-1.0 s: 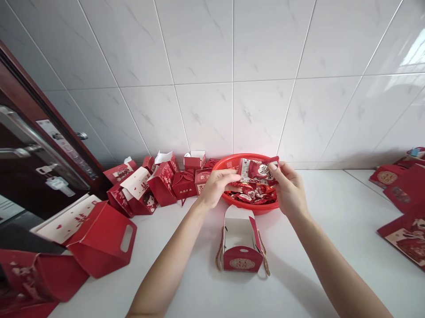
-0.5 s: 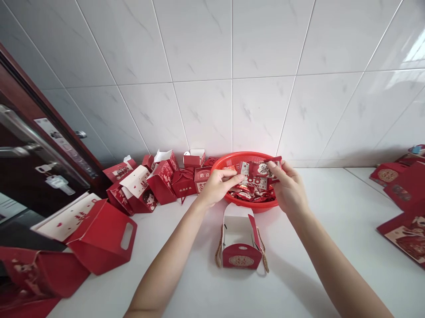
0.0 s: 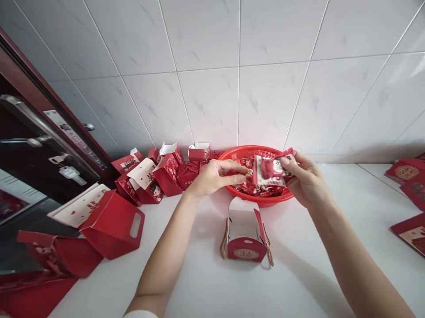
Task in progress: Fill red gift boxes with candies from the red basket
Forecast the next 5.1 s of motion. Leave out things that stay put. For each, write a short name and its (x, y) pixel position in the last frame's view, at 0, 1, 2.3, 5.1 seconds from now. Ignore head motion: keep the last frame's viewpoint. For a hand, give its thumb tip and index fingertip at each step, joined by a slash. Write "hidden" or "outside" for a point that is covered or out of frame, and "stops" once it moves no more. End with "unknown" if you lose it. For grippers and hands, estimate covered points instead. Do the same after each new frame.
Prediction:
small red gift box with rope handles: (246, 237) (250, 244) (252, 245) (263, 238)
bunch of red and white candy packets: (272, 170) (297, 260) (256, 234) (264, 231)
left hand: (249, 179)/(249, 177) (232, 240)/(241, 250) (241, 256)/(235, 237) (256, 271)/(238, 264)
right hand: (279, 161)/(277, 161) (287, 276)/(284, 264) (257, 227)/(258, 229) (267, 214)/(274, 221)

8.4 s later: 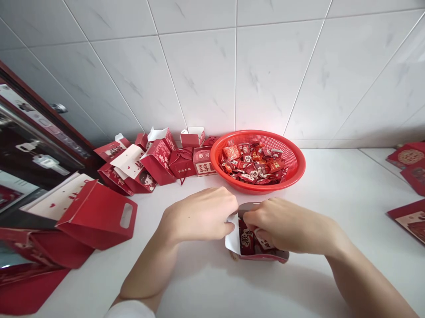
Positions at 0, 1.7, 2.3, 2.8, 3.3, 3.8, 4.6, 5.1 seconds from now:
small red gift box with rope handles: (258, 242) (256, 238) (257, 238) (251, 231) (250, 232) (256, 235) (289, 238) (345, 246)
left hand: (220, 222)/(218, 223) (243, 219)/(237, 220) (259, 256)/(241, 231) (238, 228)/(234, 204) (239, 229)/(235, 224) (250, 232)/(245, 213) (285, 233)/(276, 219) (283, 249)/(285, 224)

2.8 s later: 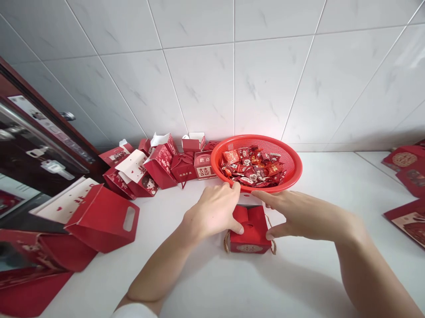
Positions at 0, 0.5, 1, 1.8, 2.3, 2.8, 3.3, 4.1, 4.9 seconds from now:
small red gift box with rope handles: (250, 231) (249, 233) (254, 233) (282, 230) (336, 235) (404, 240) stops
left hand: (238, 230)/(233, 206) (239, 231)/(235, 226) (249, 234)/(245, 216) (283, 234)/(274, 221) (281, 250)/(283, 226) (265, 224)/(270, 207) (297, 212)/(288, 204) (195, 139)/(192, 157) (180, 156)/(188, 151)
right hand: (264, 231)/(252, 210) (265, 236)/(261, 236) (273, 231)/(258, 205) (276, 239)/(279, 209) unknown

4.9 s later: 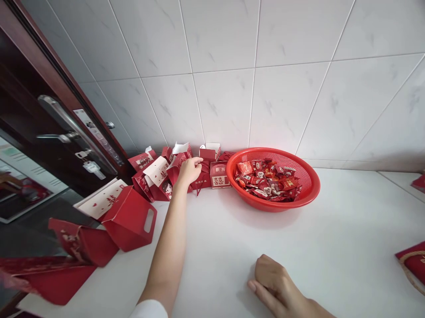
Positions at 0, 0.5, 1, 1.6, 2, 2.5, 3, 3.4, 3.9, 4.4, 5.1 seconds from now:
tall red gift box with oblong window: (130, 219) (130, 219) (128, 223) (245, 229) (260, 231) (259, 232) (262, 231) (263, 230) (266, 231) (265, 233) (269, 244)
left hand: (197, 165)/(204, 160) (195, 159)/(200, 155) (127, 199)/(125, 192) (234, 201)/(244, 190) (268, 202)/(270, 202) (264, 208)/(268, 208) (257, 208)/(268, 198) (246, 202)/(260, 207) (257, 206)/(256, 211) (237, 208)/(257, 200) (265, 222)/(267, 233)
right hand: (252, 281)/(270, 294) (253, 280)/(273, 295) (252, 280)/(272, 297) (263, 240)/(268, 213) (268, 236)/(272, 227) (277, 228)/(270, 212) (278, 224)/(272, 219) (282, 226)/(288, 237) (282, 229)/(286, 234) (287, 238)/(303, 238) (300, 171)/(298, 174)

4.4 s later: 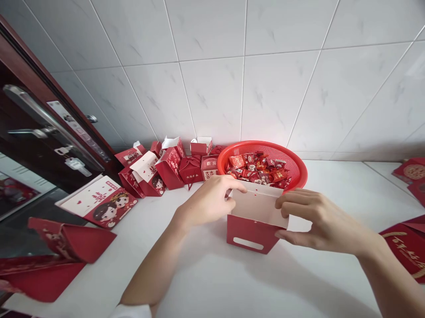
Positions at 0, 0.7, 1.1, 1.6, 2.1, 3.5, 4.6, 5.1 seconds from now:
tall red gift box with oblong window: (256, 224) (260, 233) (253, 232) (254, 216) stops
red and gold wrapped candies: hidden hidden hidden (274, 162) (280, 154) stops
left hand: (226, 201)/(247, 193) (252, 213)/(255, 223) (243, 204)/(257, 214) (257, 197)/(269, 200) (233, 156)/(236, 156) (236, 165)/(242, 167) (239, 165)/(244, 161) (235, 175)/(242, 169)
right hand: (274, 228)/(289, 228) (290, 163)/(289, 167) (272, 179)/(271, 174) (268, 163)/(270, 166) (275, 155)/(276, 157) (280, 149)/(286, 153) (277, 151)/(282, 153) (278, 150)/(283, 154)

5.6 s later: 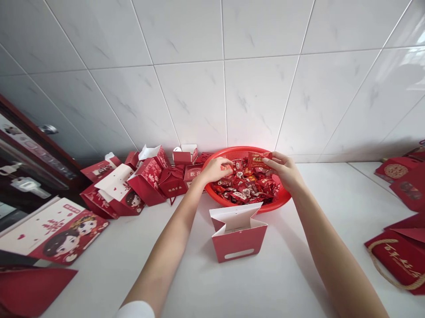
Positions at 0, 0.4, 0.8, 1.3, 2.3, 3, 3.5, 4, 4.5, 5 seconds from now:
red and gold wrapped candies: (260, 159) (244, 164) (243, 164) (238, 162) (237, 161) (237, 160) (238, 161) (233, 158) (234, 159) (230, 156)
small dark red wrapped candy: hidden hidden hidden hidden (261, 172) (248, 169) (247, 170) hidden hidden hidden
left hand: (231, 171)/(233, 167) (244, 164)/(247, 171) (248, 172)/(248, 166) (243, 166)/(239, 167) (243, 165)/(239, 166) (242, 164)/(239, 165) (245, 167)/(242, 164) (239, 164)/(236, 162) (240, 165)/(237, 163) (237, 162)/(235, 158)
right hand: (260, 158)/(262, 160) (249, 172)/(246, 164) (245, 171)/(247, 167) (273, 182)/(260, 174) (258, 176)/(259, 177) (250, 172)/(253, 167) (246, 172)/(255, 169) (259, 204)/(247, 187) (255, 191)/(249, 191) (265, 172)/(260, 174)

